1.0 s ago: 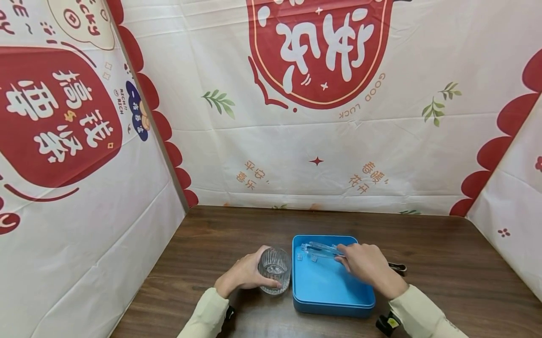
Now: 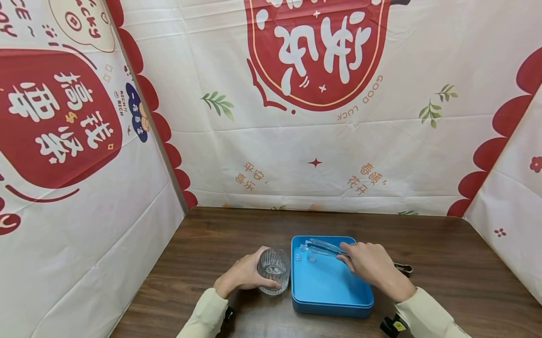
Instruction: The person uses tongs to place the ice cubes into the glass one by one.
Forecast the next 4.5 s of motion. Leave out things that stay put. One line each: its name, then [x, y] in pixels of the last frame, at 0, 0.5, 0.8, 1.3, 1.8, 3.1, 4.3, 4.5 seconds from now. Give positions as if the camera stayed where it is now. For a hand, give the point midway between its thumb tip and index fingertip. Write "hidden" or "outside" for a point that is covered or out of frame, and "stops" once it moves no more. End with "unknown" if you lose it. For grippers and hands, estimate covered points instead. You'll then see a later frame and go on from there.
metal tongs: [357, 257] [359, 258] [358, 258] [355, 258] [346, 258] [337, 261] [348, 261] [350, 261]
clear ice cube: [303, 247] [304, 247] [302, 246] [299, 246] [289, 246] hidden hidden hidden
right hand: [351, 259] [351, 259] [350, 260] [345, 261] [338, 262] [325, 262] [336, 258] [338, 258]

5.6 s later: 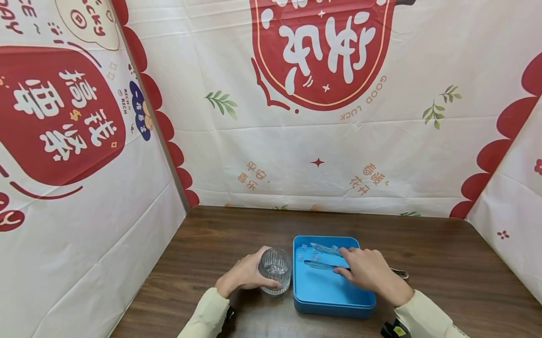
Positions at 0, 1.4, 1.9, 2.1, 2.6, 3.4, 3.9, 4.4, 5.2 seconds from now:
metal tongs: [356, 265] [354, 267] [353, 268] [354, 267] [354, 266] [354, 264] [355, 261] [356, 259] [355, 253]
clear ice cube: [314, 258] [311, 259] [311, 260] [311, 259] [310, 257] [308, 253] [307, 248] [307, 245] [304, 241]

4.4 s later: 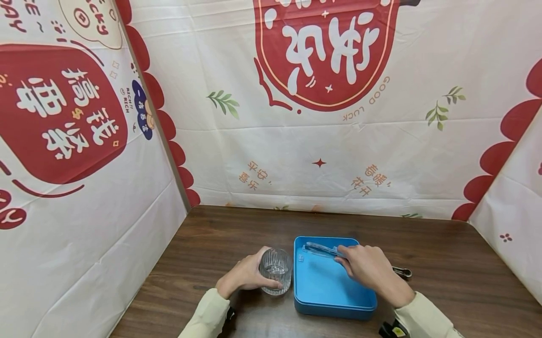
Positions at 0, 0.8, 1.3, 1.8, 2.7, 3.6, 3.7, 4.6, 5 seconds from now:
metal tongs: [357, 260] [356, 255] [349, 250] [340, 250] [329, 255] [329, 256] [330, 256] [342, 254] [346, 252]
clear ice cube: [308, 246] [305, 242] [297, 238] [289, 240] [279, 247] hidden hidden hidden hidden
right hand: [347, 262] [346, 259] [337, 253] [330, 254] [321, 259] [319, 258] [320, 257] [330, 252] [335, 251]

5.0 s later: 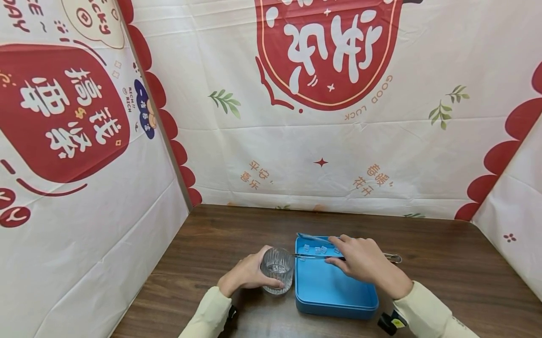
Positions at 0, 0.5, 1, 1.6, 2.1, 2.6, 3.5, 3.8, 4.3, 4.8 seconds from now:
metal tongs: [348, 252] [351, 254] [347, 256] [344, 258] [345, 264] [345, 266] [345, 266] [345, 265] [344, 266] [346, 261]
right hand: [337, 251] [341, 254] [338, 258] [335, 260] [338, 270] [337, 270] [336, 269] [336, 270] [336, 270] [339, 266]

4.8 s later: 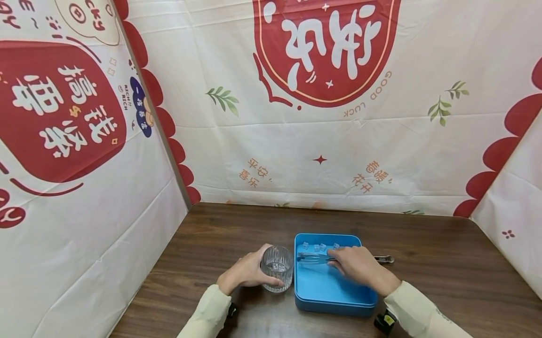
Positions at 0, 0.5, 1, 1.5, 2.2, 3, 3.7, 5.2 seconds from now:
metal tongs: [345, 259] [350, 253] [351, 249] [345, 247] [331, 249] [326, 252] [327, 253] [358, 251]
clear ice cube: [300, 257] [302, 250] [300, 244] [293, 243] [279, 248] [276, 250] hidden hidden
right hand: [338, 264] [342, 257] [342, 253] [335, 252] [323, 256] [318, 258] [318, 258] [347, 248]

